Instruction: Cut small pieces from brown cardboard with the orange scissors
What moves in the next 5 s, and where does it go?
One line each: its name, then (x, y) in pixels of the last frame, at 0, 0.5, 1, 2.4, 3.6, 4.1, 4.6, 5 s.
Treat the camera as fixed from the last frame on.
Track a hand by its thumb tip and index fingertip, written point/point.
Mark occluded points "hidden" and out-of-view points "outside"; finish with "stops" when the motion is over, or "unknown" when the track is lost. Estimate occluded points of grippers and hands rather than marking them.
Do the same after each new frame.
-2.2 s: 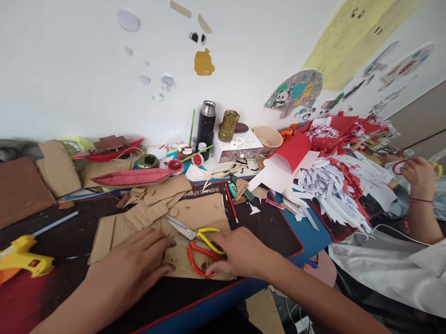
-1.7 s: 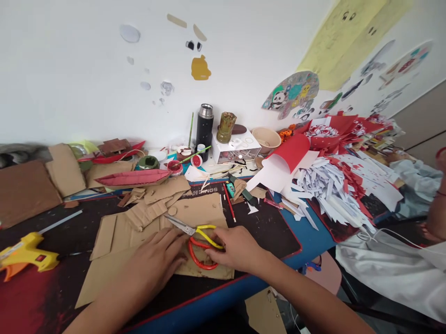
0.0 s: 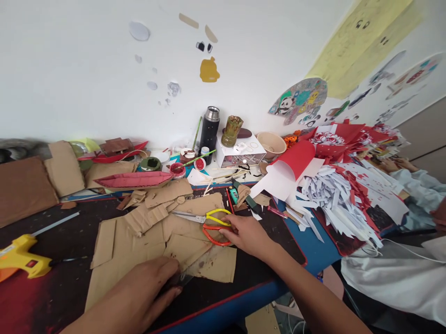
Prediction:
pinkish-red cardboard boat hull: (135, 180) (135, 180) (135, 180) (135, 180) (143, 181) (161, 191) (177, 192) (182, 184)
clear plastic ruler: (194, 257) (174, 247) (155, 237) (158, 227) (150, 234) stops
stained rectangular cardboard piece: (201, 258) (199, 261) (196, 265) (189, 260) stops
right hand: (221, 231)/(220, 221) (222, 229)/(219, 228) (201, 255)/(205, 246) (186, 260)/(191, 259) (191, 195)/(189, 201) (191, 192)/(190, 185) (205, 182)/(201, 187) (213, 175)/(204, 184)

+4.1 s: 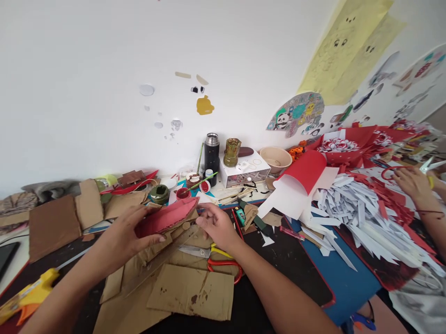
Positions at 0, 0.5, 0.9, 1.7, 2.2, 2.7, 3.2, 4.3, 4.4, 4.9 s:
pinkish-red cardboard boat hull: (167, 217) (182, 218) (187, 210) (182, 213) (183, 213) (182, 217) (178, 222) (181, 218) (180, 218) (176, 226)
left hand: (165, 233)/(160, 210) (175, 230)/(166, 198) (169, 222)/(170, 207) (167, 222)/(169, 202) (167, 223)/(168, 201) (160, 217)/(159, 208) (158, 219)/(156, 210) (155, 215)/(156, 203) (158, 226)/(153, 199) (168, 246)/(164, 216)
right hand: (193, 218)/(194, 210) (206, 206)/(205, 210) (213, 198)/(208, 207) (201, 214)/(206, 217) (200, 215)/(209, 216) (189, 232)/(192, 204) (183, 242)/(186, 207) (188, 234)/(190, 205) (190, 231)/(189, 206) (187, 237)/(186, 215)

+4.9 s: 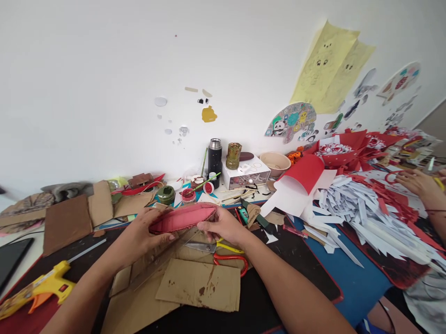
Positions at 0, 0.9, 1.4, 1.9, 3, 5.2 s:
pinkish-red cardboard boat hull: (183, 219) (156, 213) (153, 214) (150, 215) (147, 217) (147, 217)
left hand: (175, 237)/(172, 210) (149, 222)/(144, 211) (149, 216)/(137, 212) (144, 223)/(138, 206) (179, 242)/(179, 229) (196, 251)/(203, 239)
right hand: (194, 226)/(192, 211) (208, 201)/(205, 202) (204, 208)/(201, 208) (201, 211)/(198, 211) (200, 212)/(197, 214) (247, 189)/(246, 190)

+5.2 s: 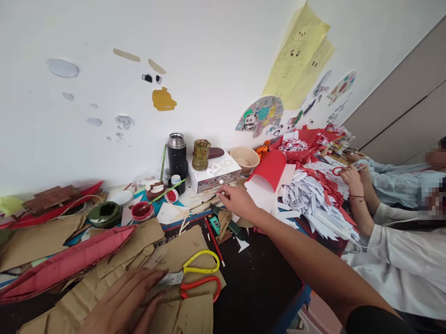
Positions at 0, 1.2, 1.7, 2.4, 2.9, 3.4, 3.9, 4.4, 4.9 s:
left hand: (156, 296)/(166, 273) (178, 277)/(188, 256) (179, 276)/(188, 256) (171, 281)/(187, 259) (176, 261)/(188, 241) (173, 270)/(185, 252) (173, 278)/(184, 260) (177, 284)/(192, 267) (173, 271)/(185, 249)
right hand: (218, 194)/(217, 194) (187, 234)/(188, 230) (190, 227)/(192, 224) (187, 224)/(188, 222) (195, 222)/(195, 220) (208, 232)/(209, 229) (206, 238)/(208, 235) stops

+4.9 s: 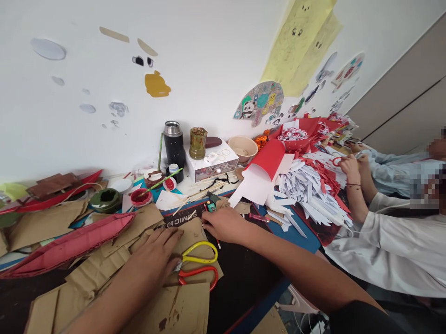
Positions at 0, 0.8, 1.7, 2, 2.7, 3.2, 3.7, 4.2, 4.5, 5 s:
scissors with orange and yellow handles: (180, 266) (180, 266) (176, 277) (173, 287) stops
small pale wooden stick: hidden (191, 215) (188, 224) (189, 222) (197, 229) (197, 229) (197, 229) (164, 239) (160, 244) (149, 247)
left hand: (172, 252)/(183, 233) (172, 246)/(178, 223) (170, 250)/(178, 234) (170, 247)/(176, 231) (169, 243)/(173, 231) (170, 243)/(173, 232) (170, 243)/(173, 232) (162, 240)/(165, 240) (156, 245)/(158, 248) (149, 246)/(148, 255)
right hand: (204, 225)/(205, 223) (205, 223)/(207, 221) (199, 230)/(202, 224) (199, 229)/(202, 224) (203, 223)/(205, 222) (208, 220)/(210, 218) (205, 223)/(207, 220) (174, 237)/(174, 236) (164, 245)/(163, 242) (150, 250)/(152, 246)

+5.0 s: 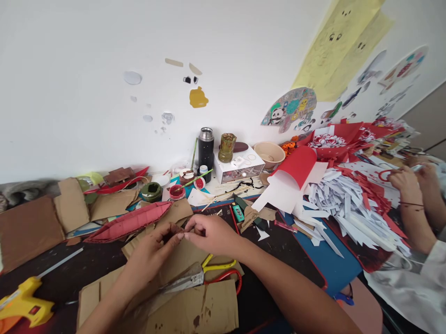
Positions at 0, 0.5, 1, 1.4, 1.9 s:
right hand: (184, 237)/(185, 235) (191, 227)/(193, 226) (190, 232)/(192, 235) (193, 228)/(194, 231) (191, 233)/(192, 236)

